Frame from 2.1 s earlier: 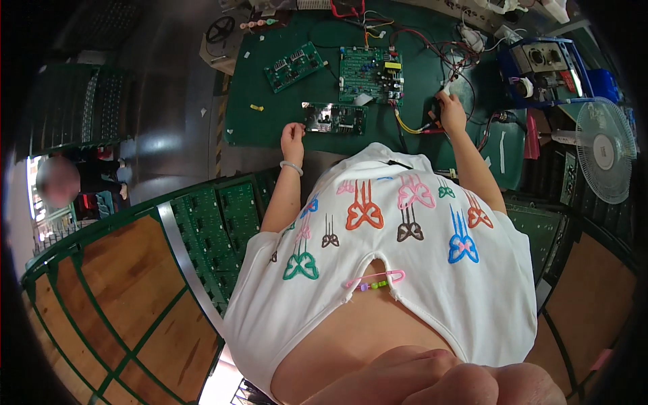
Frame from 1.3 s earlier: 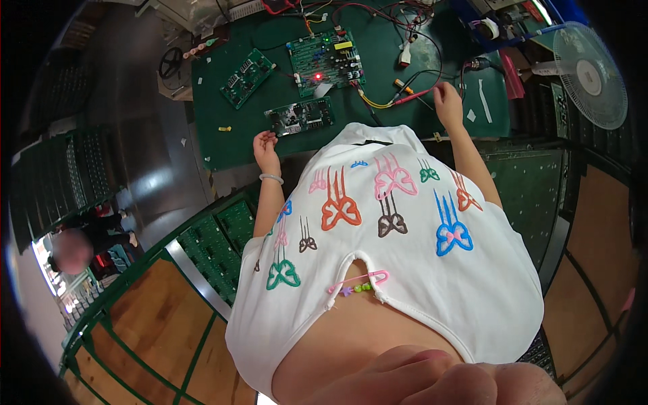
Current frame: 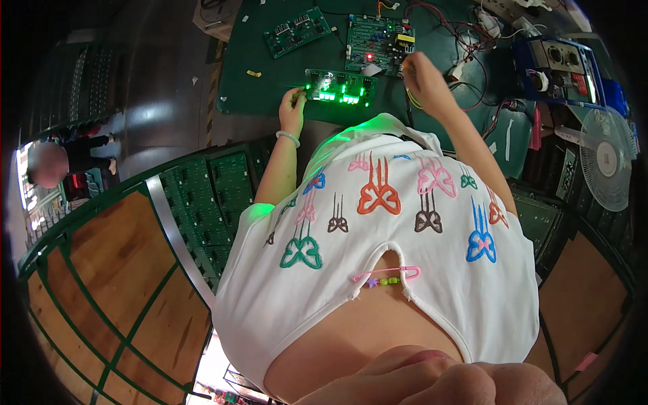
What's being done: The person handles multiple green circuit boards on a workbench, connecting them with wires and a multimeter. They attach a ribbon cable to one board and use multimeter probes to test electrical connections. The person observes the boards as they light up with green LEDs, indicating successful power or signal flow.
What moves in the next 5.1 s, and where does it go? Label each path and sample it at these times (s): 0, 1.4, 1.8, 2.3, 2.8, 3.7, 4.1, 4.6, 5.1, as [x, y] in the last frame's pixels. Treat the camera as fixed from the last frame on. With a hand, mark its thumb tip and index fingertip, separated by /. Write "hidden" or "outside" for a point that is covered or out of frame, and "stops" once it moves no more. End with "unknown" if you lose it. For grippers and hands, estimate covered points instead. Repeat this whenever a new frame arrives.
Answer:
green circuit board with LED digit displays and knobs: [339, 89] [346, 75] [353, 73] [362, 78] [365, 85] [342, 93] stops
orange-handled screwdriver: [404, 68] [416, 98] [421, 90] [441, 89] [443, 89] [383, 86] [395, 103] [380, 113] [376, 114]
left hand: [302, 97]/[302, 90] [319, 69]/[319, 62] [324, 84]/[323, 82] [329, 95]/[327, 95] [332, 105]/[334, 106] [312, 111]/[305, 104] [314, 103]/[303, 81] [316, 100]/[309, 86] [316, 96]/[311, 89]
right hand: [408, 74]/[409, 63] [405, 100]/[407, 98] [403, 84]/[399, 87] [417, 84]/[414, 78] [419, 82]/[415, 76] [377, 86]/[375, 80] [388, 104]/[391, 99] [373, 114]/[379, 112] [368, 116]/[374, 114]

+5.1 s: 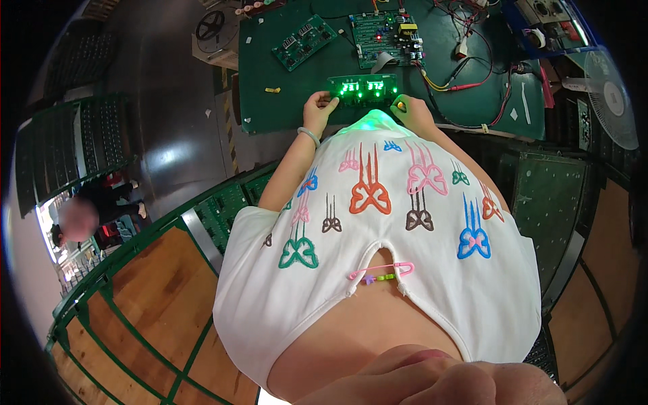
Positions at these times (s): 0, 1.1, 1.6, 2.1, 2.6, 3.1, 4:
orange-handled screwdriver: [401, 105] [396, 105] [399, 102] [390, 98] [387, 98] [395, 97] [418, 64]
left hand: [338, 100]/[331, 94] [347, 106]/[332, 93] stops
right hand: [393, 109]/[398, 106] [388, 108]/[397, 107] [389, 107]/[397, 112] [390, 106]/[393, 107] [389, 111]/[391, 111] [391, 106]/[397, 107] [405, 68]/[405, 73]

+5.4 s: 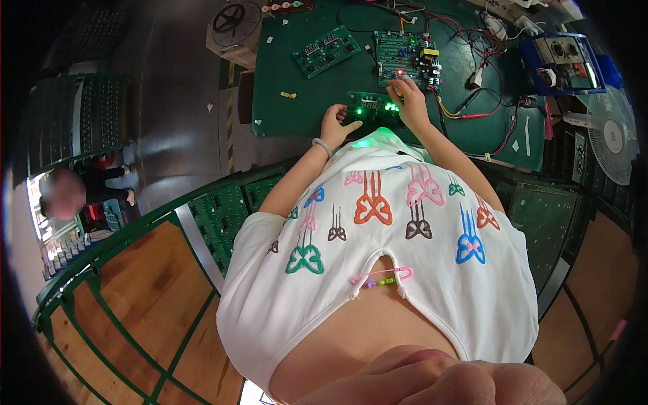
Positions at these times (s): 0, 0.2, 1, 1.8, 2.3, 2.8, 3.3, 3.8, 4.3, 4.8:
orange-handled screwdriver: [399, 92] [399, 92] [432, 100] [419, 120] [416, 114] [416, 111] [410, 112] [410, 112] [459, 104] hidden
left hand: [360, 125]/[346, 109] [361, 125]/[346, 108] [359, 124]/[346, 107] [354, 112]/[346, 104] [354, 106]/[347, 98] [366, 116]/[346, 102] [369, 117]/[344, 101] [369, 118]/[344, 102] [344, 113]/[333, 102] [317, 154]/[314, 152]
right hand: [390, 90]/[391, 84] [390, 90]/[391, 84] [419, 90]/[423, 87] [407, 125]/[415, 112] [407, 123]/[415, 109] [403, 118]/[414, 108] [390, 119]/[413, 111] [389, 120]/[414, 112] [450, 105]/[456, 99] [528, 71]/[531, 63]

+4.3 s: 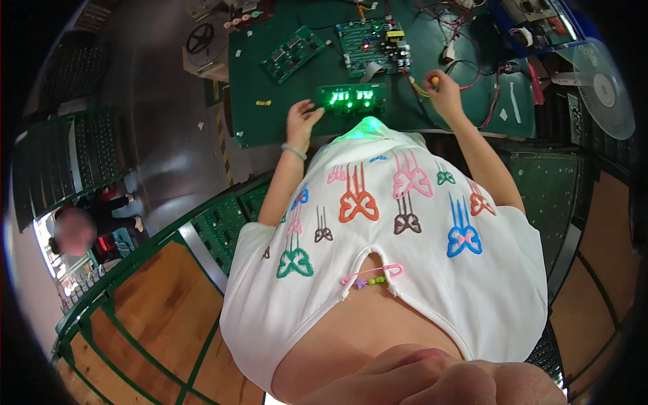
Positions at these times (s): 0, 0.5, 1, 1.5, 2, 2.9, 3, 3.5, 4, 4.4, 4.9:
left hand: [321, 111]/[309, 101] [304, 156]/[301, 153] [323, 191]/[324, 190] [327, 177]/[326, 174] [328, 180]/[327, 177] [329, 179]/[331, 179] [331, 178]/[332, 179] [340, 183]/[342, 187] [337, 184]/[339, 183] stops
right hand: [425, 83]/[430, 76] [501, 34]/[503, 26] [504, 35]/[502, 25] [504, 30]/[502, 25] [505, 31]/[503, 27] outside/[532, 9] outside/[530, 7] [523, 0]/outside outside outside outside

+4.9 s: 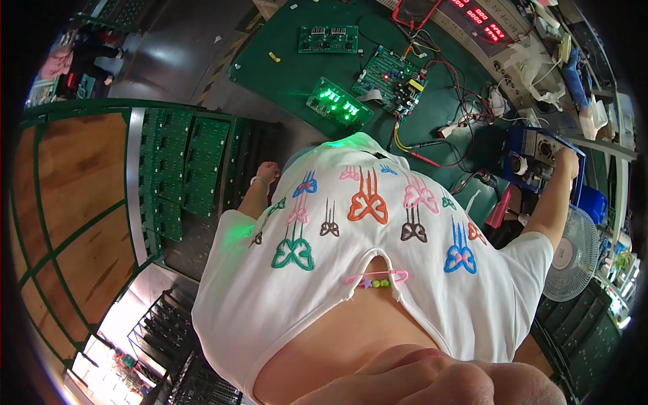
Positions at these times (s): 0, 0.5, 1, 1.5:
left hand: [278, 165]/[279, 165] [278, 166]/[281, 166] [279, 165]/[281, 164] [272, 140]/[273, 137]

